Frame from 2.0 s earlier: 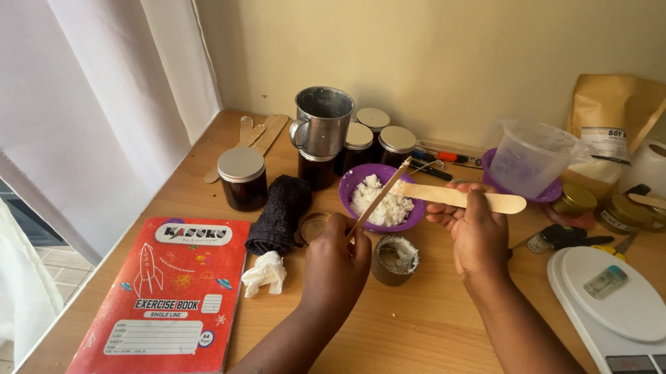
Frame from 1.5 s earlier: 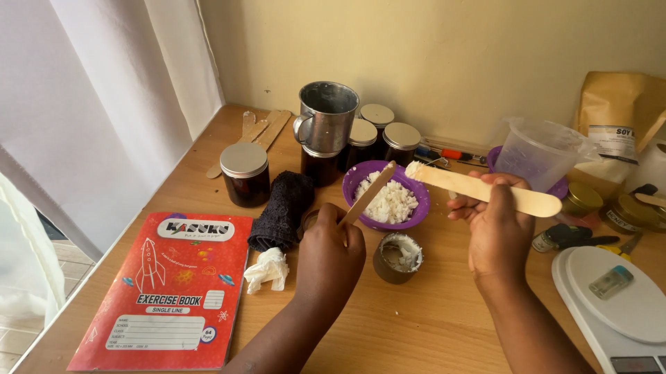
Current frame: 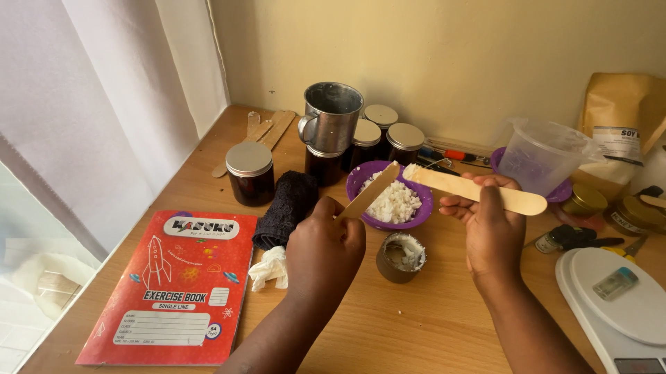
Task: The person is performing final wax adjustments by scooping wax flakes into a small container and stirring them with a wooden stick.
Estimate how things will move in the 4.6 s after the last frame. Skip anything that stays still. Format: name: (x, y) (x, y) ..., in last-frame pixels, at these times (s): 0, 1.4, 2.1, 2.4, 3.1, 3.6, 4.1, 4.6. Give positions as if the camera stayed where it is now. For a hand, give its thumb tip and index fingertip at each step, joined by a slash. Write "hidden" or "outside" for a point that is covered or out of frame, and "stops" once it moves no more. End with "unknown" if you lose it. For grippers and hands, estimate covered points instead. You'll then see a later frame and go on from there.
wooden craft stick: (367, 194) (399, 198) (391, 193) (388, 194) (379, 192) (372, 186) (394, 193) (397, 193)
wooden craft stick: (473, 189) (463, 203) (464, 202) (464, 202) (479, 194) (456, 203) (442, 201) (442, 200)
left hand: (342, 225)/(343, 219) (368, 246)/(378, 213) (358, 247)/(370, 211) (356, 244)/(366, 209) (348, 247)/(360, 205) (349, 233)/(353, 204) (364, 243)/(373, 211) (362, 247)/(377, 214)
right hand: (491, 184)/(482, 182) (468, 194)/(460, 194) (485, 195)/(475, 196) (485, 193)/(476, 195) (496, 195)/(491, 192) (459, 196)/(457, 189) (439, 202)/(435, 191) (444, 201)/(442, 193)

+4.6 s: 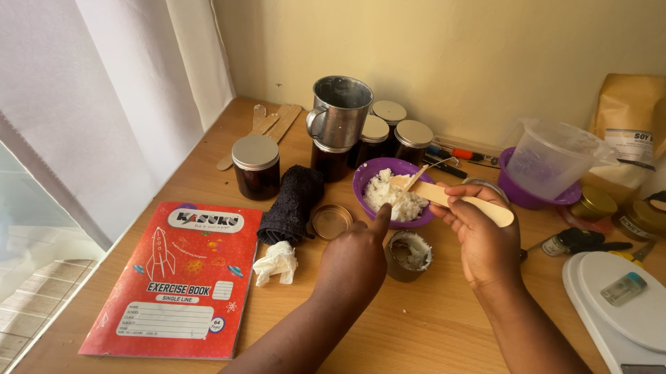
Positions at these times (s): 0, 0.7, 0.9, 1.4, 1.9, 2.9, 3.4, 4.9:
wooden craft stick: (405, 190) (388, 179) (408, 179) (419, 195) (399, 177) (371, 186) (376, 194) (376, 193)
wooden craft stick: (451, 198) (464, 192) (461, 192) (464, 193) (476, 191) (454, 193) (464, 186) (469, 189)
left hand: (368, 244)/(383, 211) (358, 238)/(368, 195) (370, 245)/(384, 199) (381, 260)/(401, 212) (361, 244)/(381, 197) (352, 214)/(354, 224) (355, 221)/(362, 228) (353, 215)/(358, 235)
right hand: (454, 199)/(451, 191) (469, 191)/(470, 192) (463, 191)/(466, 191) (466, 192)/(469, 194) (485, 196)/(489, 198) (455, 197)/(450, 185) (466, 185)/(460, 179) (466, 188)/(466, 184)

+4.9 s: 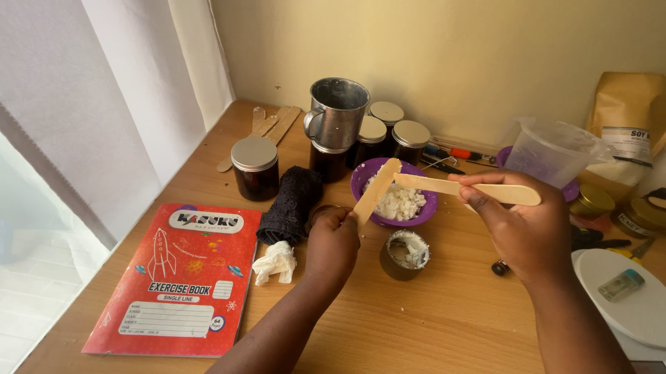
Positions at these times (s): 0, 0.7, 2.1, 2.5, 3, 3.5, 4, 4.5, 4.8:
wooden craft stick: (375, 193) (377, 189) (391, 205) (360, 192) (369, 188) (372, 184) (384, 185) (380, 188) (380, 188)
wooden craft stick: (465, 188) (485, 179) (486, 182) (508, 174) (510, 174) (510, 175) (496, 214) (510, 223) (489, 231)
small round metal tin of wax: (404, 255) (404, 255) (404, 255) (404, 255) (404, 255) (404, 255) (404, 255) (406, 256) (415, 265)
left hand: (352, 216)/(356, 235) (361, 207)/(353, 214) (378, 226)/(371, 210) (359, 216)/(341, 193) (351, 203)/(321, 187) (334, 198)/(336, 185) (370, 224)/(331, 185) (411, 242)/(372, 250) (418, 285)/(392, 273)
right hand: (462, 187)/(462, 183) (483, 177)/(483, 173) (504, 165)/(512, 179) (530, 157)/(535, 168) (531, 155)/(534, 167) (529, 157)/(531, 167) (509, 164)/(531, 165) (640, 177)/(618, 178) (600, 191)/(557, 193)

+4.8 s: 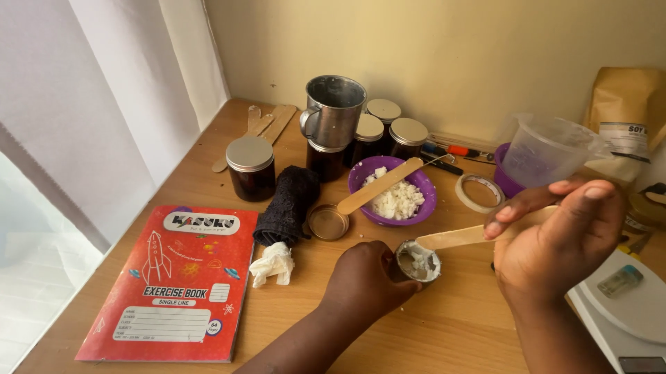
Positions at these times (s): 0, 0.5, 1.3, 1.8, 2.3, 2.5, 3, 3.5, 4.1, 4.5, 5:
wooden craft stick: (491, 231) (466, 245) (487, 241) (475, 253) (476, 251) (475, 251) (447, 248) (476, 238) (473, 240) (458, 239) (478, 236)
left hand: (418, 285)/(393, 273) (432, 301)/(406, 237) (425, 296)/(413, 252) (422, 297)/(409, 265) (420, 298)/(410, 265) (420, 299)/(410, 265) (420, 292)/(413, 255) (426, 298)/(401, 242) (416, 294)/(411, 254) (418, 300)/(413, 261) (413, 294)/(404, 244)
right hand: (607, 189)/(561, 191) (490, 206)/(471, 226) (516, 197)/(503, 248) (488, 225)/(477, 265) (483, 222)/(474, 260) (480, 223)/(477, 261) (438, 226)/(440, 260) (483, 204)/(486, 251) (477, 211)/(471, 254) (457, 209)/(460, 248) (487, 207)/(492, 250)

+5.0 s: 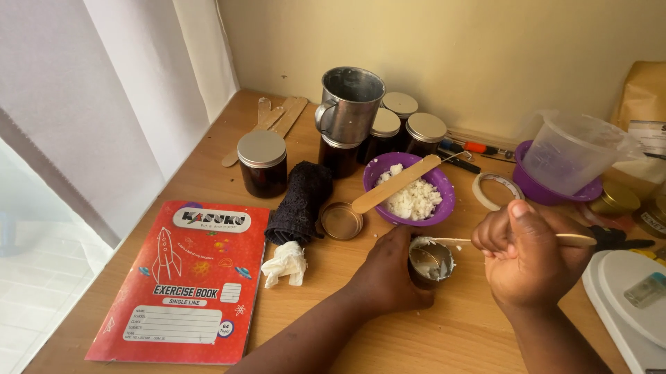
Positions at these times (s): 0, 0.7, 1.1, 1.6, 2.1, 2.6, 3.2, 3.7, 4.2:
wooden craft stick: (507, 240) (495, 258) (460, 256) (505, 246) (504, 246) (501, 249) (470, 249) (507, 248) (499, 261)
left hand: (429, 296)/(420, 244) (432, 294)/(424, 263) (432, 291)/(433, 258) (424, 285)/(420, 235) (431, 292)/(427, 242) (430, 292)/(427, 240) (428, 296)/(435, 242) (438, 300)/(425, 244) (434, 300)/(435, 253)
right hand: (518, 210)/(522, 256) (495, 235)/(488, 269) (447, 235)/(454, 269) (514, 220)/(520, 268) (509, 221)/(512, 264) (505, 226)/(514, 268) (458, 229)/(469, 264) (509, 221)/(517, 267) (498, 244)/(491, 275)

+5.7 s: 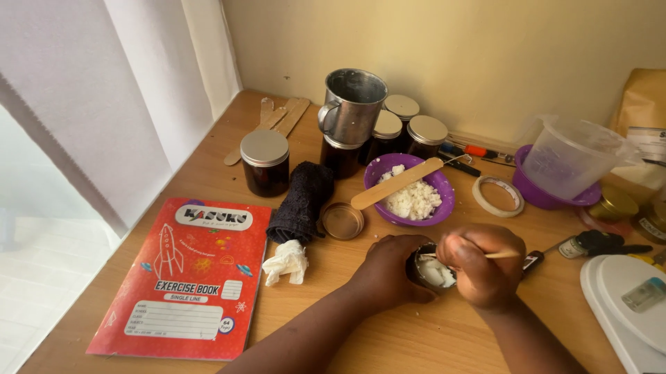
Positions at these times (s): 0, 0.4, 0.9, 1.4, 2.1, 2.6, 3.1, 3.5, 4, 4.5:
wooden craft stick: (469, 256) (496, 242) (499, 246) (480, 240) (501, 242) (479, 247) (491, 244) (485, 245) (505, 241) (477, 245)
right hand: (454, 238)/(468, 268) (489, 223)/(508, 258) (498, 222)/(513, 261) (473, 209)/(492, 249) (499, 206)/(513, 253) (464, 213)/(481, 254) (487, 208)/(504, 250) (481, 206)/(499, 251) (501, 208)/(517, 251) (457, 219)/(477, 253)

